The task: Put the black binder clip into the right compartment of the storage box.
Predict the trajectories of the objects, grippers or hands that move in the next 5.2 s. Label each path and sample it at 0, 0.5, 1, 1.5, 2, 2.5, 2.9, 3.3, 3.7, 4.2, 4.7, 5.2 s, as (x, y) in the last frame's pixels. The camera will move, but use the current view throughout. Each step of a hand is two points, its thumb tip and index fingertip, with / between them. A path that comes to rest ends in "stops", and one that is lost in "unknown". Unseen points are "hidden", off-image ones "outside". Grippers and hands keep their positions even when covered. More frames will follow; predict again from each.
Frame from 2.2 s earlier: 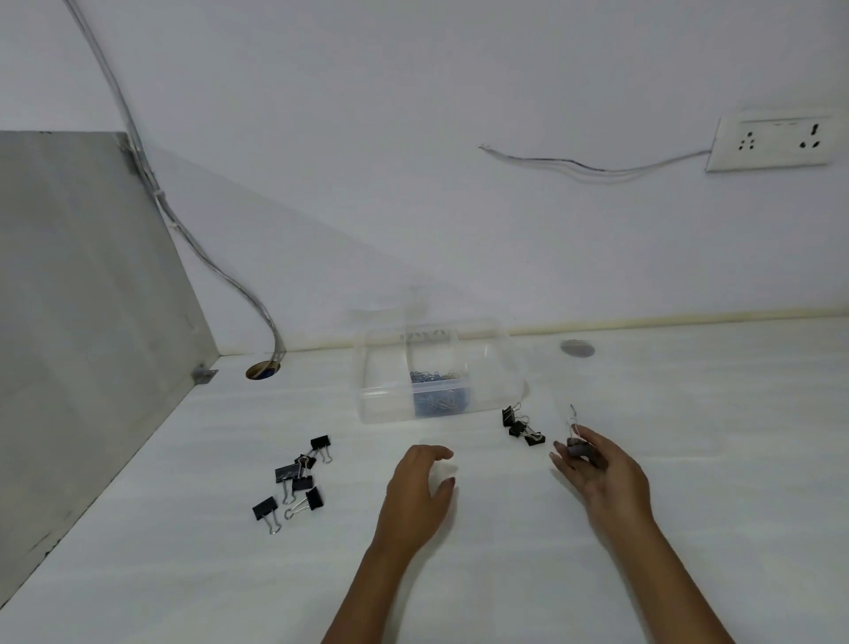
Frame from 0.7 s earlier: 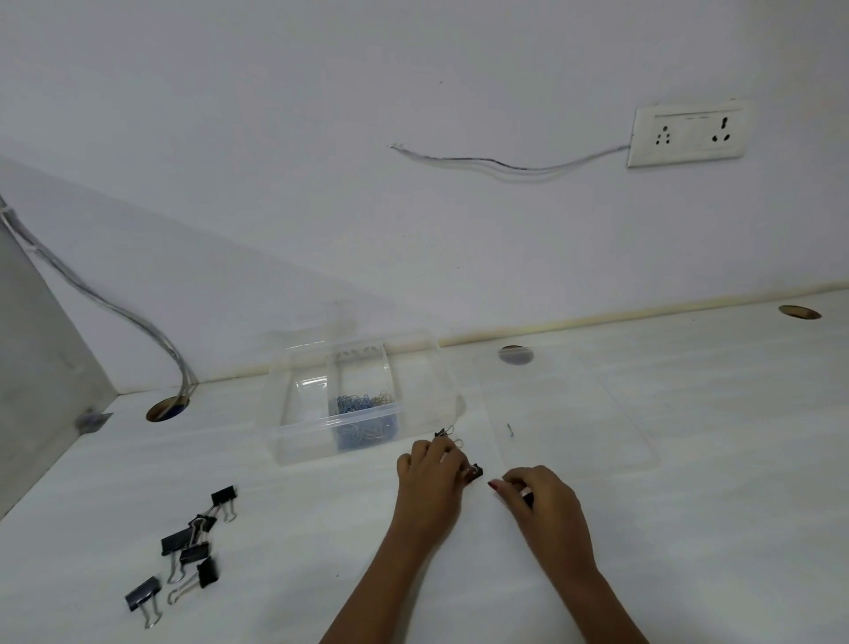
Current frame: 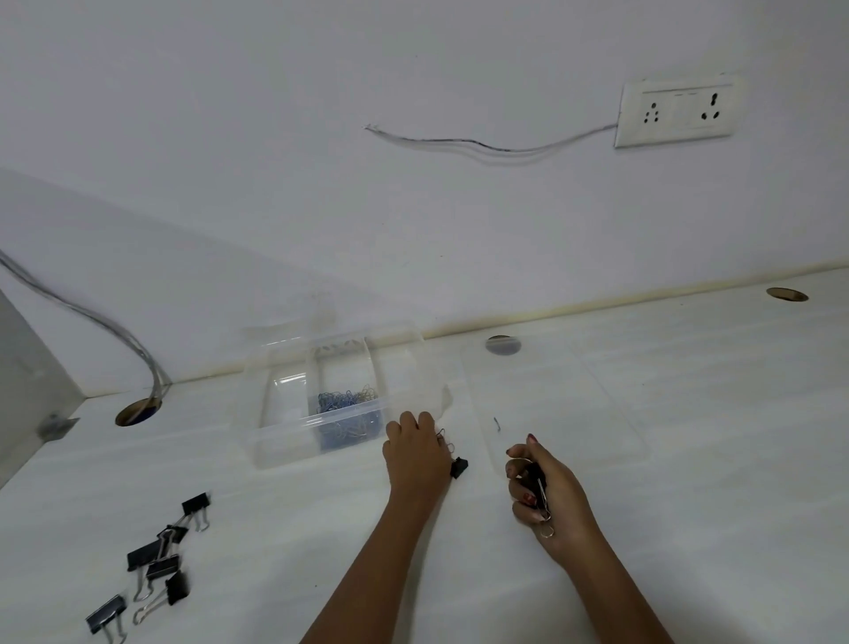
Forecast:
bunch of black binder clips: (535, 482) (538, 485) (507, 441) (420, 353) hidden hidden hidden hidden hidden hidden hidden hidden
bunch of small black binder clips: (451, 459) (475, 485) (458, 497) (387, 337) (389, 362) (392, 386) stops
black binder clip: (195, 505) (195, 505) (195, 505) (195, 505) (195, 505) (195, 505) (198, 508) (244, 483) (247, 492) (251, 503) (297, 494) (341, 486)
black binder clip: (172, 534) (172, 534) (172, 534) (172, 534) (172, 534) (172, 534) (172, 534) (172, 534) (186, 506) (215, 517) (267, 508) (315, 499)
black binder clip: (143, 555) (143, 555) (143, 555) (143, 555) (143, 555) (143, 555) (145, 556) (146, 557) (146, 551) (133, 539) hidden hidden
black binder clip: (163, 567) (163, 567) (163, 567) (163, 567) (163, 567) (163, 567) (163, 567) (163, 567) (163, 567) (163, 567) (187, 550) (231, 540)
black binder clip: (106, 613) (106, 613) (106, 613) (106, 613) (106, 613) (106, 613) (106, 613) (106, 613) (106, 613) (106, 613) (106, 613) (84, 591)
left hand: (439, 443)/(431, 447) (501, 502)/(471, 479) (459, 502)/(452, 497) (399, 336)/(395, 349) (399, 348)/(401, 342) (277, 389)/(277, 376) (158, 524)/(150, 504) (120, 568)/(136, 535) (132, 552)/(138, 523) (118, 547)/(124, 546) (92, 569)/(85, 604) (112, 573)/(102, 583)
right hand: (529, 438)/(510, 455) (529, 440)/(511, 458) (496, 405)/(483, 420) (412, 316)/(401, 336) (413, 306)/(397, 336) (294, 417)/(290, 415) (212, 519)/(181, 498) (241, 493)/(208, 475) (186, 513)/(195, 498) (237, 464)/(215, 487) (192, 532)/(209, 528) (234, 532)/(254, 530)

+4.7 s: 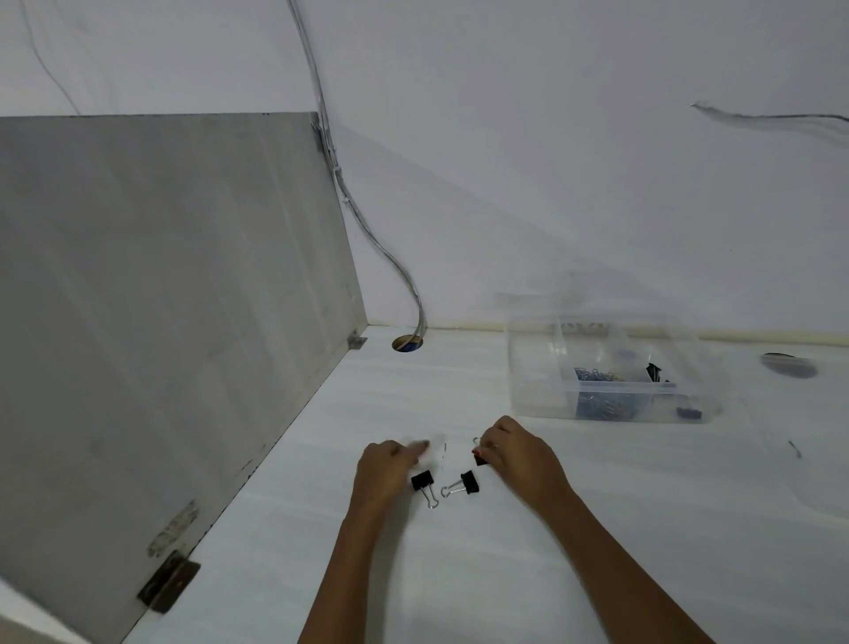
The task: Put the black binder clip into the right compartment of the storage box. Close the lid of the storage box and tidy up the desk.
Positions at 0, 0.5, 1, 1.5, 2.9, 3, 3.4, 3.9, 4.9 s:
clear plastic storage box: (608, 373) (608, 373) (608, 373) (608, 373) (630, 372) (629, 380) (637, 405) (641, 426) (641, 426)
clear plastic lid: (805, 432) (805, 432) (805, 432) (805, 432) (805, 432) outside outside (612, 302) (634, 394)
black binder clip: (562, 446) (610, 452) (670, 460) hidden hidden hidden hidden hidden hidden
black binder clip: (563, 445) (614, 453) (676, 462) hidden hidden hidden hidden hidden hidden
black binder clip: (480, 457) (520, 462) (674, 444) hidden hidden hidden hidden hidden hidden
black binder clip: (470, 482) (461, 477) (472, 449) (587, 381) hidden hidden hidden hidden hidden
black binder clip: (422, 481) (417, 458) (504, 418) (590, 380) hidden hidden hidden hidden hidden
left hand: (421, 444)/(416, 467) (430, 453)/(428, 456) (484, 441)/(471, 452) (567, 350)/(588, 380) (659, 403)/(657, 388) (659, 401)/(662, 392) (671, 426)/(677, 417) (566, 298)/(505, 263) (523, 369)/(515, 354)
right hand: (478, 444)/(485, 447) (513, 457)/(526, 461) (667, 439)/(665, 448) (679, 334)/(677, 344) (784, 502)/(795, 491) (807, 538)/(796, 519) outside (815, 296)/(779, 289) (769, 420)/(780, 448)

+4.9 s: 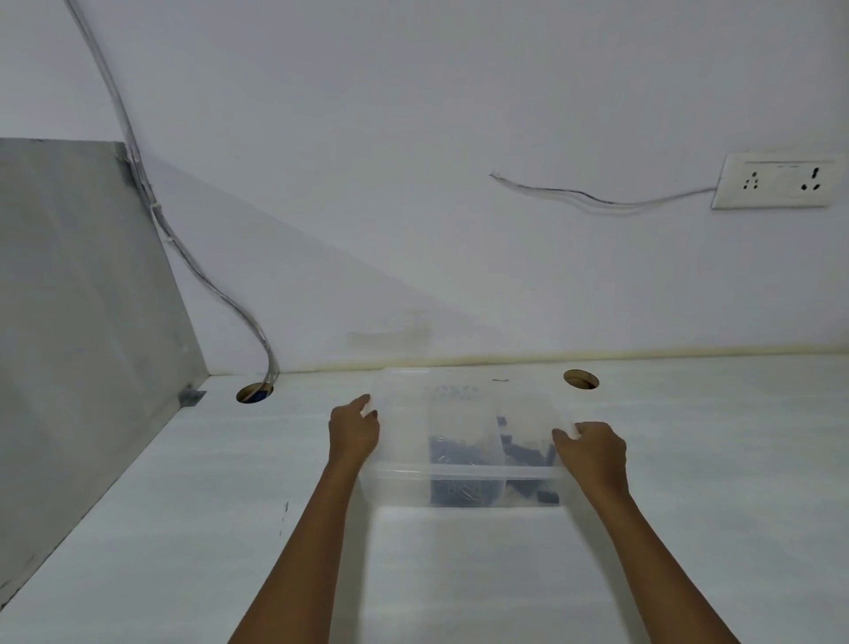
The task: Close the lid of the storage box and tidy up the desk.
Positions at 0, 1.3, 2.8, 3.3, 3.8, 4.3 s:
clear plastic storage box: (464, 451) (477, 483) (476, 487) (478, 489) (469, 456) (454, 393)
clear plastic lid: (464, 422) (475, 455) (476, 459) (477, 459) (469, 430) (455, 374)
left hand: (365, 412)/(359, 397) (364, 468)/(364, 473) (360, 433)/(350, 454) (401, 438)/(364, 431) (426, 503)/(428, 469) (429, 429)/(426, 413)
right hand: (558, 431)/(565, 454) (581, 454)/(597, 467) (569, 433)/(572, 461) (551, 444)/(573, 426) (505, 509)/(500, 465) (485, 425)/(483, 400)

